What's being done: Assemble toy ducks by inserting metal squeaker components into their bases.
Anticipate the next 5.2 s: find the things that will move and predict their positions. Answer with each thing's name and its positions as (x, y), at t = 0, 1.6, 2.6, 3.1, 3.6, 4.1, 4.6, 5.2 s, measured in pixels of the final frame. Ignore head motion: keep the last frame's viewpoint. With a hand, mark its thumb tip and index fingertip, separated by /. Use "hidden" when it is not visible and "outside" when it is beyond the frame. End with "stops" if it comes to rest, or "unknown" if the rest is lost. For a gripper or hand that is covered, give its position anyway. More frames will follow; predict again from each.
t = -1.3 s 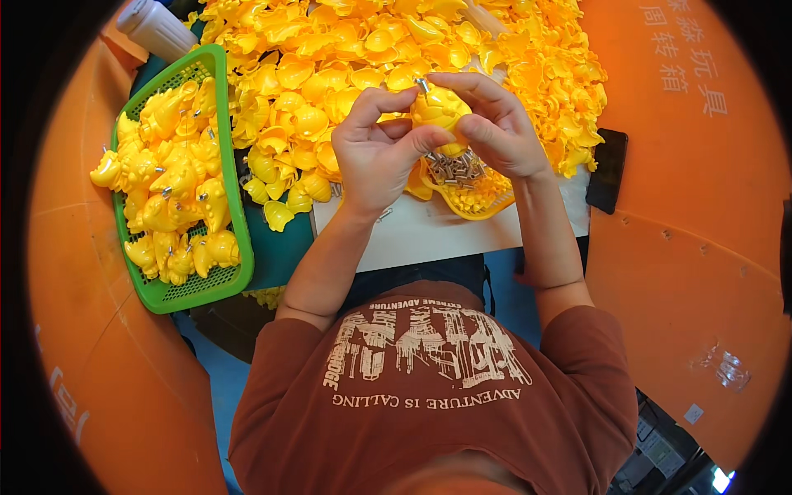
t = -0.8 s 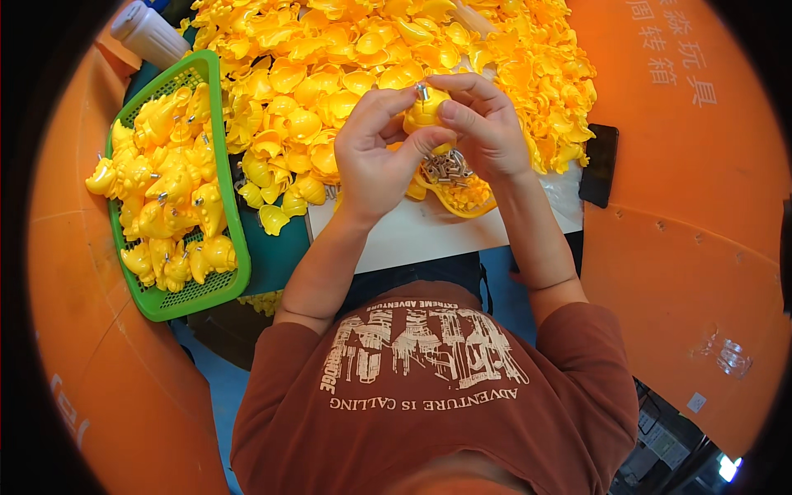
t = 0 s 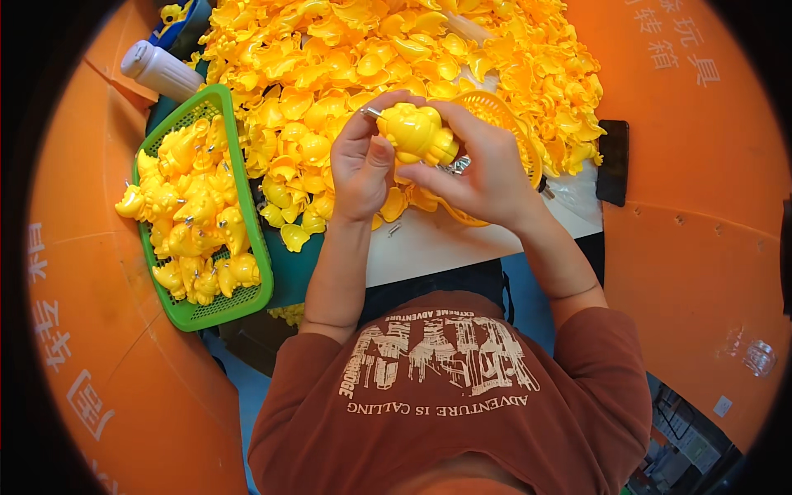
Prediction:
yellow toy duck with metal pin: (415, 132) (183, 242) hidden hidden hidden hidden hidden hidden
left hand: (379, 142)/(399, 97) (193, 227)/(177, 226) (175, 183)/(157, 180) (154, 240)/(148, 227) (144, 175)/(138, 163) (339, 134)/(332, 116) (381, 90)/(376, 77) (401, 103)/(396, 90)
right hand: (412, 167)/(420, 115) (471, 152)/(472, 114) (474, 141)/(466, 113) (477, 145)/(474, 121) (480, 146)/(482, 122) (497, 114)/(500, 98) (499, 26)/(506, 19) (456, 146)/(457, 144)

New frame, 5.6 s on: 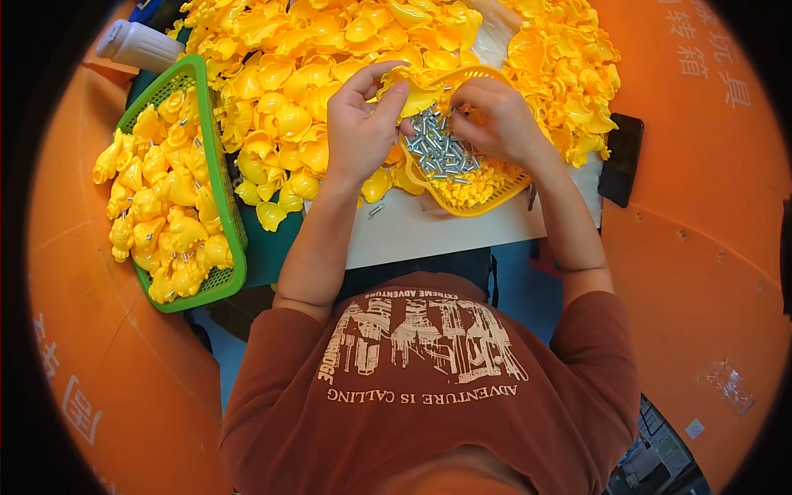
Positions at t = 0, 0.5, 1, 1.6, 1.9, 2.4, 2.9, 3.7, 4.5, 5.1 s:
yellow duck shell half: (416, 92) (401, 95) (399, 93) (361, 86) (367, 82) (388, 90) (399, 95) (379, 89) (384, 94) (340, 83)
small metal squeaker pin: hidden (425, 78) (414, 81) (350, 51) (354, 48) (366, 68) (385, 73) (370, 67) (383, 75) (326, 65)
left hand: (405, 85)/(406, 69) (404, 90)/(406, 76) (401, 93)/(398, 77) (359, 67)/(352, 58) (368, 68)/(362, 55) (387, 76)/(380, 69) (417, 89)/(396, 75) (400, 78)/(377, 67) (413, 89)/(389, 79) (363, 73)/(342, 62)
right hand: (457, 111)/(456, 104) (433, 82)/(424, 71) (425, 81)/(424, 74) (456, 62)/(458, 54) (511, 92)/(512, 86) (490, 102)/(495, 90) (452, 86)/(452, 78) (414, 93)/(403, 75) (408, 90)/(395, 79) (364, 44)/(359, 26)

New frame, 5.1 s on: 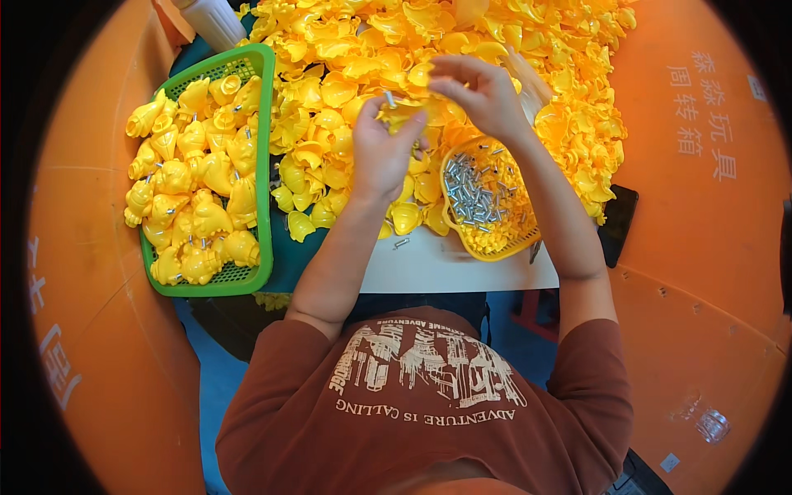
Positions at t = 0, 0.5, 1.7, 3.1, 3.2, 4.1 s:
yellow duck shell half: (398, 119) (387, 106) (424, 127) stops
small metal squeaker pin: (390, 99) (366, 97) (419, 105) (413, 102) (414, 102) (399, 106)
yellow duck shell half: hidden (447, 107) (441, 126) (428, 122) stops
left hand: (422, 116)/(403, 100) (412, 102)/(388, 90) (380, 99)/(435, 97) (367, 104)/(425, 96) (368, 105)/(425, 93) (384, 106)/(418, 94)
right hand: (429, 90)/(426, 72) (449, 113)/(439, 85) (442, 147)/(452, 133) (433, 143)/(434, 133) (436, 140)/(436, 131) (421, 143)/(427, 128)

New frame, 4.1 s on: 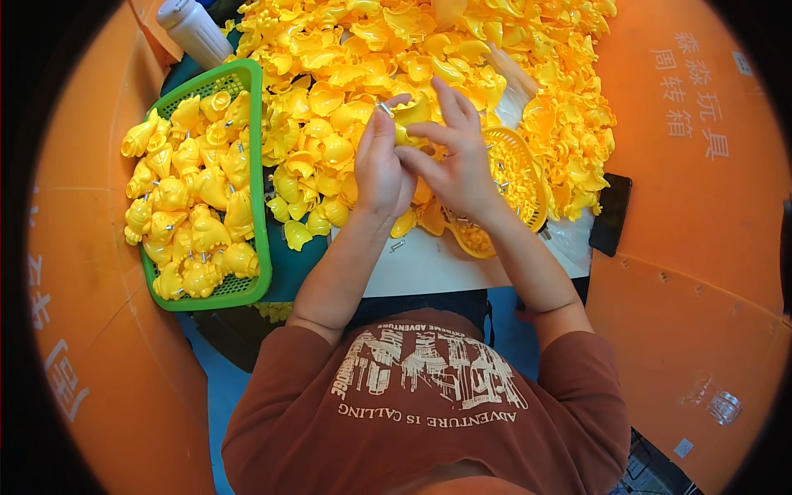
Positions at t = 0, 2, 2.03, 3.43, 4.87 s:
yellow duck shell half: (408, 125) (413, 143) (412, 143) (427, 130) hidden
small metal squeaker pin: (385, 110) (407, 108) (408, 108) (407, 112) hidden
yellow duck shell half: (417, 119) (421, 139) (422, 139) (430, 125) hidden
left hand: (370, 111)/(403, 97) (380, 107)/(425, 102) (380, 108)/(425, 102) (433, 136)/(422, 97) (338, 87)/(354, 80)
right hand: (409, 145)/(413, 130) (429, 183)/(426, 116) (428, 182)/(425, 116) (451, 126)/(443, 101) (493, 92)/(501, 73)

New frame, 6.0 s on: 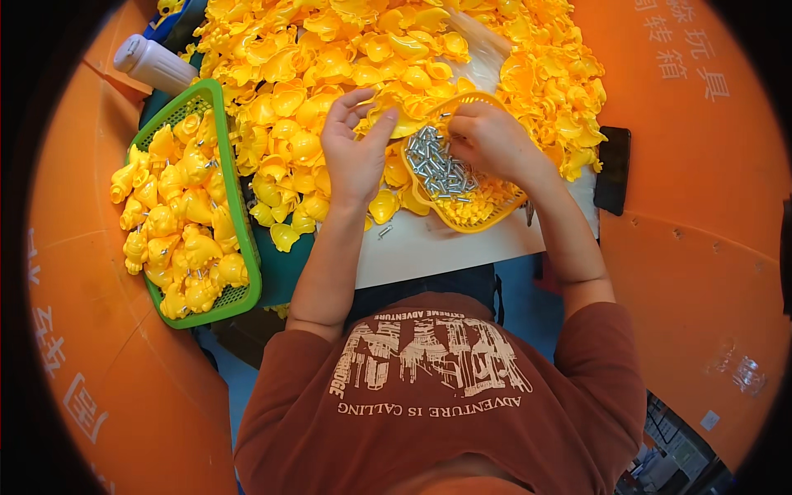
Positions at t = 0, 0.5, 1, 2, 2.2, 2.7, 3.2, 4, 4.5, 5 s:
yellow duck shell half: (387, 120) (401, 121) (402, 122) (406, 130) (408, 130) (411, 129) (400, 130) (396, 125) (299, 110) (330, 106)
small metal squeaker pin: hidden (424, 107) (421, 103) (393, 96) (395, 97) (400, 99) (377, 101) (379, 101) (272, 107) (310, 91)
left hand: (391, 109)/(377, 95) (407, 121)/(402, 105) (401, 119)/(396, 106) (388, 107)/(401, 110) (387, 106)/(401, 108) (386, 105)/(400, 107) (376, 107)/(395, 110) (371, 107)/(385, 119) (268, 113)/(287, 99) (347, 94)/(324, 87)
right hand: (461, 142)/(453, 131) (433, 108)/(426, 99) (431, 100)/(426, 90) (479, 118)/(477, 111) (476, 138)/(466, 132) (473, 140)/(472, 133) (427, 118)/(421, 108) (407, 121)/(397, 101) (348, 78)/(349, 61) (383, 113)/(370, 104)

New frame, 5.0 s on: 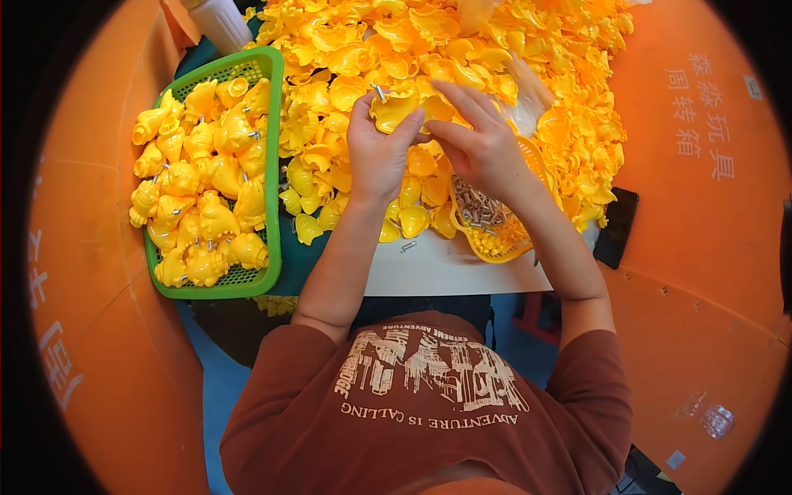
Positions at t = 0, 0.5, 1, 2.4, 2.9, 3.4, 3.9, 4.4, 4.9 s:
yellow duck shell half: (395, 113) (419, 123) (420, 130) (304, 102) (328, 101) (415, 119) (419, 119) (427, 136) (428, 131)
small metal squeaker pin: (380, 93) (408, 101) (416, 100) (273, 95) (302, 89) (395, 101) (396, 101) (409, 107) (416, 103)
yellow duck shell half: (439, 111) (453, 133) (423, 124) (307, 98) (331, 96) (418, 112) (422, 112) (432, 131) (432, 127)
left hand: (416, 107)/(393, 93) (434, 117)/(420, 102) (383, 107)/(422, 95) (267, 111)/(299, 79) (289, 105)/(320, 78) (373, 116)/(402, 91) (375, 120)/(411, 89) (385, 127)/(424, 95) (380, 119)/(424, 94)
right hand: (443, 134)/(435, 123) (465, 153)/(463, 145) (435, 141)/(433, 133) (376, 74)/(374, 53) (332, 54)/(343, 41) (428, 141)/(448, 114) (424, 157)/(449, 119) (438, 158)/(450, 105) (431, 162)/(444, 106)

